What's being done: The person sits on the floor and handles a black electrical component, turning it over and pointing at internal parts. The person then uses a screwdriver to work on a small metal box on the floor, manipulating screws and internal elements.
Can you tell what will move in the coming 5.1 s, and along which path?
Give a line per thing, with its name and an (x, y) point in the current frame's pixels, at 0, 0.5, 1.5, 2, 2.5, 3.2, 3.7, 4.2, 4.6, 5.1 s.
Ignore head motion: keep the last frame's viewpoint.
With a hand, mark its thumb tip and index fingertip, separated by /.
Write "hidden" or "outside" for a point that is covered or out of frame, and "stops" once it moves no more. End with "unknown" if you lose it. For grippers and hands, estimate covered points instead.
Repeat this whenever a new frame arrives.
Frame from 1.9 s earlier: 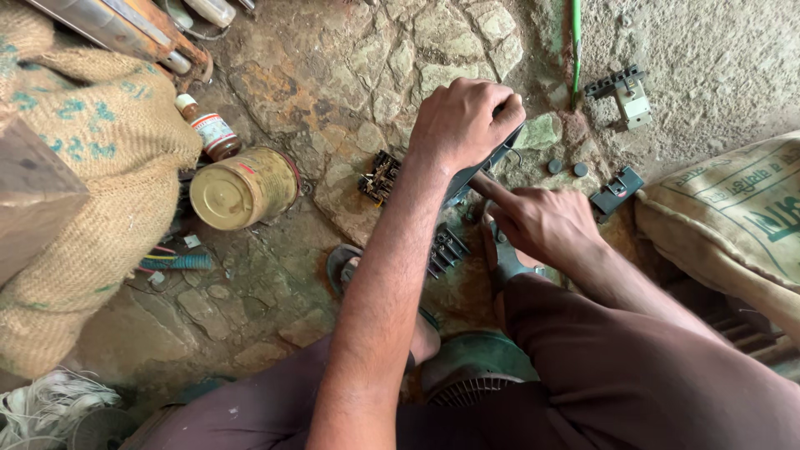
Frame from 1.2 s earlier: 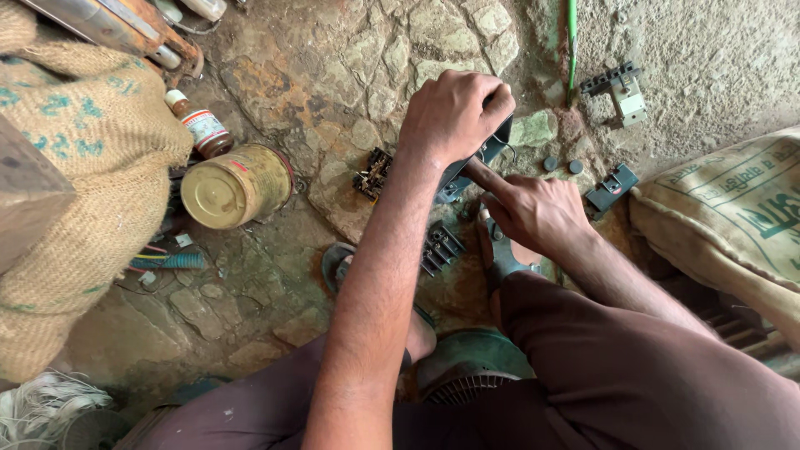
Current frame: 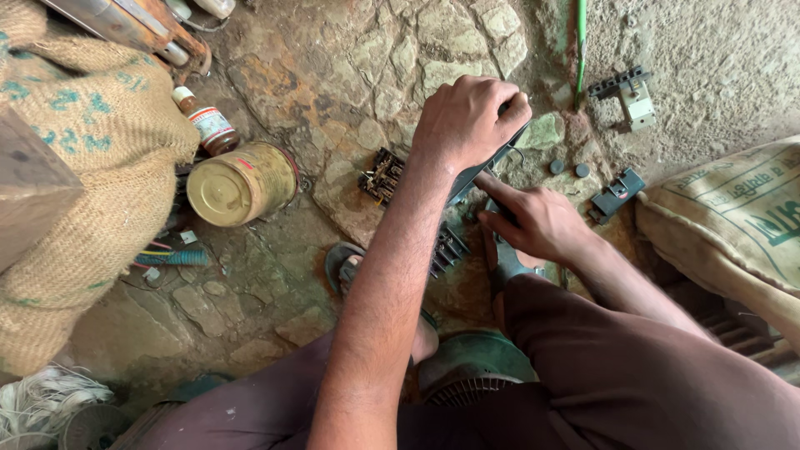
right hand: (485, 220)/(478, 175) (509, 218)/(484, 178) (490, 204)/(487, 171) (490, 199)/(486, 168) (498, 209)/(482, 165) (491, 204)/(482, 169) (490, 203)/(489, 174) (491, 204)/(487, 171) (494, 210)/(487, 169) (502, 216)/(490, 168)

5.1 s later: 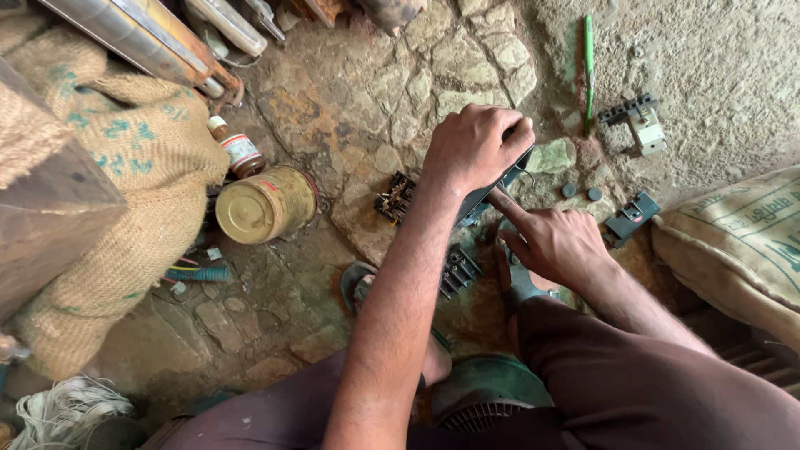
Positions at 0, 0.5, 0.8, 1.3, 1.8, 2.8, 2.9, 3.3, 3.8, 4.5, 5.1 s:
right hand: (507, 236)/(495, 190) (509, 232)/(493, 188) (508, 233)/(493, 187) (518, 241)/(503, 195) (514, 242)/(498, 193) (500, 228)/(490, 191) (489, 221)/(499, 203) (495, 223)/(499, 200) (493, 222)/(487, 191) (504, 243)/(490, 200) (506, 235)/(495, 196)

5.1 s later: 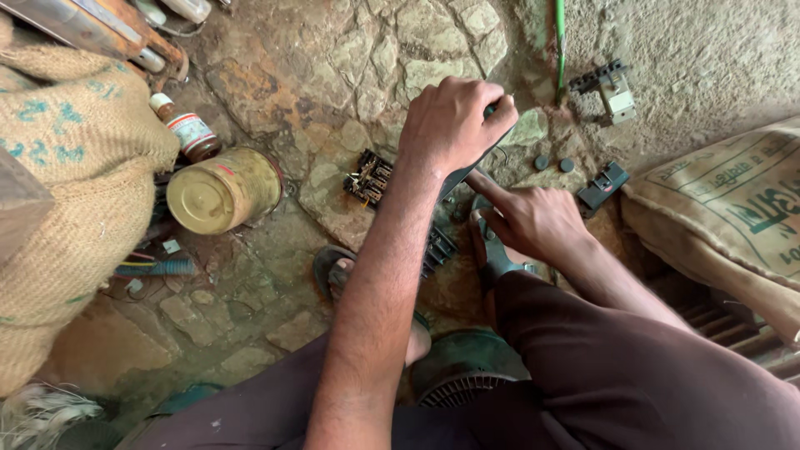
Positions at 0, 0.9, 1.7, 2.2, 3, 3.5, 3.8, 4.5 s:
black metal electrical box: (466, 167) (465, 168) (461, 161) (454, 158) (445, 157) (442, 154) (441, 149) (435, 160)
screwdriver with translucent green handle: (544, 190) (544, 190) (547, 188) (559, 203) (562, 199) (561, 198) (556, 198) (545, 198)
left hand: (509, 101)/(497, 106) (511, 100)/(498, 103) (513, 102)/(479, 117) (492, 105)/(456, 106) (438, 92)/(423, 105) (414, 99)/(406, 113) (417, 91)/(405, 94) (447, 94)/(439, 88)
right hand: (487, 213)/(475, 173) (509, 211)/(494, 173) (528, 203)/(553, 139) (544, 193)/(544, 178) (539, 189)/(541, 172) (530, 192)/(536, 172) (483, 176)/(484, 158) (427, 162)/(430, 130)

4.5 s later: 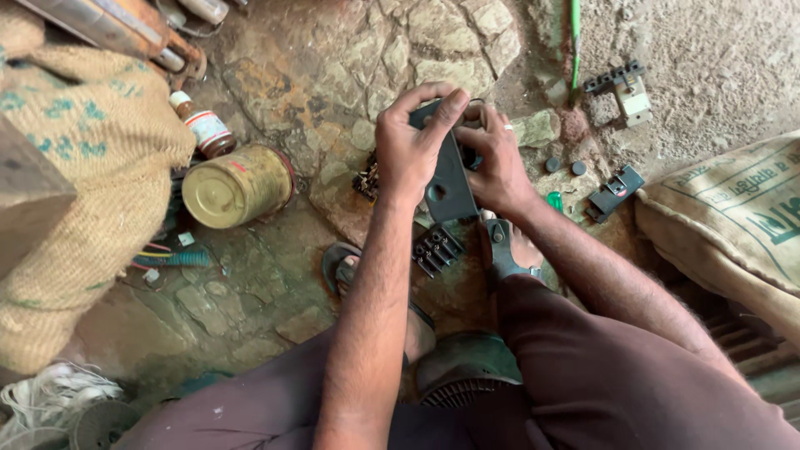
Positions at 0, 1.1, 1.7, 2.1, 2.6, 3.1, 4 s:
black metal electrical box: (448, 165) (456, 166) (455, 168) (459, 167) (461, 170) (470, 177) (468, 181)
left hand: (459, 100)/(451, 94) (448, 89)/(452, 104) (454, 90)/(455, 102) (459, 87)/(455, 102) (465, 92)/(461, 105) (478, 97)/(468, 107) (476, 100)/(468, 113)
right hand: (440, 167)/(443, 136) (452, 171)/(450, 148) (453, 157)/(451, 135) (452, 161)/(450, 136) (455, 184)/(456, 148) (457, 176)/(459, 147) (457, 180)/(466, 155)

